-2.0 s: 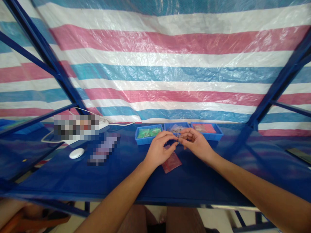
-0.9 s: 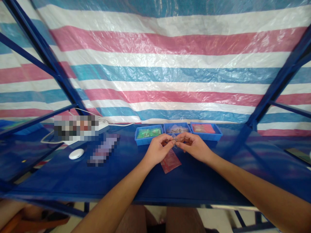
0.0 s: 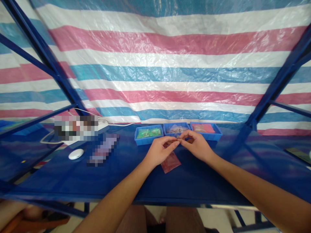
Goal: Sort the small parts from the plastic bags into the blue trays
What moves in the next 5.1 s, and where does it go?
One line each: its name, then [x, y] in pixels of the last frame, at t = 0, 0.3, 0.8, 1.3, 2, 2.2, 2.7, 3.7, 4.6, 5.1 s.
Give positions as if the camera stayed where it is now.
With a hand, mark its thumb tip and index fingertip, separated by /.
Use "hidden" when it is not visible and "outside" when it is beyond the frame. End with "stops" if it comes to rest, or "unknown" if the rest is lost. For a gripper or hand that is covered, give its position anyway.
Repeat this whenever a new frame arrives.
small clear bag of parts: [178, 139] [176, 139] [174, 140] [177, 129] hidden hidden hidden hidden hidden hidden
red plastic bag: [171, 162] [171, 162] [171, 162] [171, 162] [172, 157] [174, 155] [176, 144] [177, 143] [176, 141] [181, 134]
left hand: [179, 144]/[179, 141] [177, 140]/[178, 142] [174, 139]/[171, 134] [177, 147]/[176, 146] [173, 143]/[178, 144] [173, 141]/[177, 138] [174, 140]/[174, 139] [176, 142]/[178, 140] [174, 140]/[173, 138] [175, 140]/[174, 132]
right hand: [179, 140]/[180, 139] [179, 143]/[176, 142] [178, 142]/[174, 141] [180, 135]/[179, 128] [178, 146]/[175, 142] [176, 151]/[173, 141] [179, 143]/[178, 136] [179, 142]/[178, 140] [179, 143]/[178, 140] [183, 135]/[187, 136]

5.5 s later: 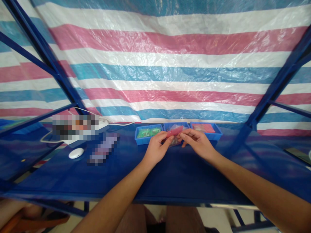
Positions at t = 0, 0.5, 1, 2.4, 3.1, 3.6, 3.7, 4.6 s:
red plastic bag: [175, 135] [181, 134] [176, 134] [206, 120] [199, 127] [201, 127] [201, 127] hidden
stack of red plastic bags: [204, 128] [204, 128] [204, 128] [204, 128] [204, 128] [204, 128] [204, 128] [197, 129]
left hand: [173, 138]/[177, 136] [168, 134]/[165, 125] [174, 139]/[175, 135] [175, 139]/[171, 130] [175, 140]/[174, 133] [177, 143]/[178, 138] [177, 145]/[179, 142] [178, 147]/[180, 142]
right hand: [182, 136]/[180, 137] [183, 134]/[185, 135] [182, 137]/[177, 136] [211, 115]/[212, 114] [202, 129]/[197, 131] [207, 121]/[206, 121] [208, 121]/[208, 121] [199, 128]/[204, 121]

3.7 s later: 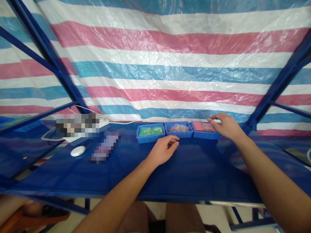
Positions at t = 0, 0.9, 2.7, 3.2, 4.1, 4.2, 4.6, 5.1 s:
stack of red plastic bags: [203, 127] [200, 127] [210, 119] [199, 123] [176, 155] [173, 155] [171, 156] [167, 160]
left hand: [179, 144]/[180, 140] [179, 145]/[181, 141] [180, 146]/[182, 142] [175, 136]/[177, 136] [172, 135]/[169, 144] [172, 136]/[170, 142] [173, 143]/[173, 141] [168, 141]/[169, 144]
right hand: [208, 121]/[209, 120] [199, 127]/[204, 121] [214, 118]/[215, 104] [202, 121]/[199, 103] [179, 157]/[173, 140] [175, 157]/[168, 139] [175, 161]/[170, 140] [181, 159]/[169, 144]

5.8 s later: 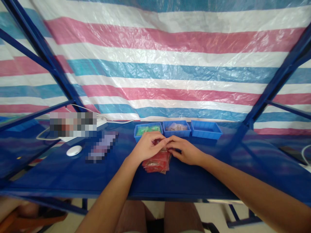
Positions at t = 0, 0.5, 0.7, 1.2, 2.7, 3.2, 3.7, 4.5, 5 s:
stack of red plastic bags: [157, 162] [158, 165] [155, 163] [149, 163] stops
blue plastic tray: [176, 129] [176, 129] [177, 128] [179, 131] [179, 142] [170, 144] [172, 144] [193, 125] [182, 124]
pile of clear bags of parts: [176, 127] [176, 127] [176, 127] [179, 129] [169, 150] [179, 152] stops
left hand: [168, 140]/[167, 145] [177, 160]/[176, 159] [173, 148]/[169, 158] [166, 138]/[163, 152] [170, 147]/[170, 137] [169, 153]/[171, 147] [168, 150]/[170, 147] [173, 152]/[174, 142] [173, 152]/[175, 145]
right hand: [171, 151]/[161, 148] [185, 136]/[185, 120] [187, 135]/[187, 129] [187, 139]/[191, 135] [178, 152]/[181, 119] [173, 161]/[169, 129] [175, 160]/[171, 130] [195, 125]/[198, 107] [181, 132]/[200, 108]

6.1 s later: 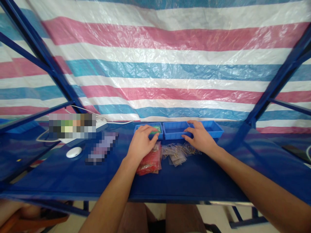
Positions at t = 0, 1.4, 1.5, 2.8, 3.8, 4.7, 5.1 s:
blue plastic tray: [150, 131] [175, 132] [180, 131] [213, 129] [154, 120] [151, 129] [151, 131]
pile of green plastic bags: [154, 130] [175, 129] [178, 129] [185, 149] stops
left hand: [158, 134]/[159, 133] [165, 137]/[165, 123] [163, 135]/[162, 119] [170, 142]/[175, 139] [152, 130]/[155, 126] [155, 135]/[158, 132] [154, 137]/[158, 136]
right hand: [184, 136]/[184, 132] [187, 136]/[186, 115] [191, 132]/[190, 114] [205, 126]/[206, 106] [191, 130]/[189, 120] [193, 133]/[189, 131] [195, 136]/[190, 134]

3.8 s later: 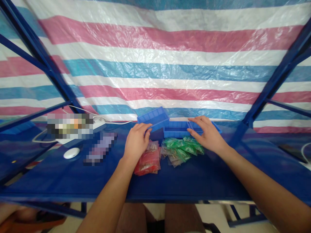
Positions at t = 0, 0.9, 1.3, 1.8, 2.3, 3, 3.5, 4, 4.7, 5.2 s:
blue plastic tray: [153, 120] [150, 130] [150, 131] [143, 134] stops
blue plastic tray: [206, 129] [207, 129] [209, 131] [210, 134] stops
left hand: [151, 130]/[154, 126] [154, 136]/[158, 132] [153, 137]/[157, 136] [154, 138]/[157, 138] [155, 132]/[157, 132] [175, 135]/[177, 134] [174, 131]/[175, 132] [178, 134]/[180, 127] [177, 135]/[178, 123] [180, 140]/[185, 123]
right hand: [190, 130]/[188, 120] [192, 133]/[188, 132] [194, 136]/[189, 134] [193, 137]/[189, 136] [181, 153]/[175, 146] [176, 159]/[169, 146] [175, 145]/[172, 146] [179, 139]/[179, 132] [180, 136]/[181, 133] [184, 130]/[185, 125]

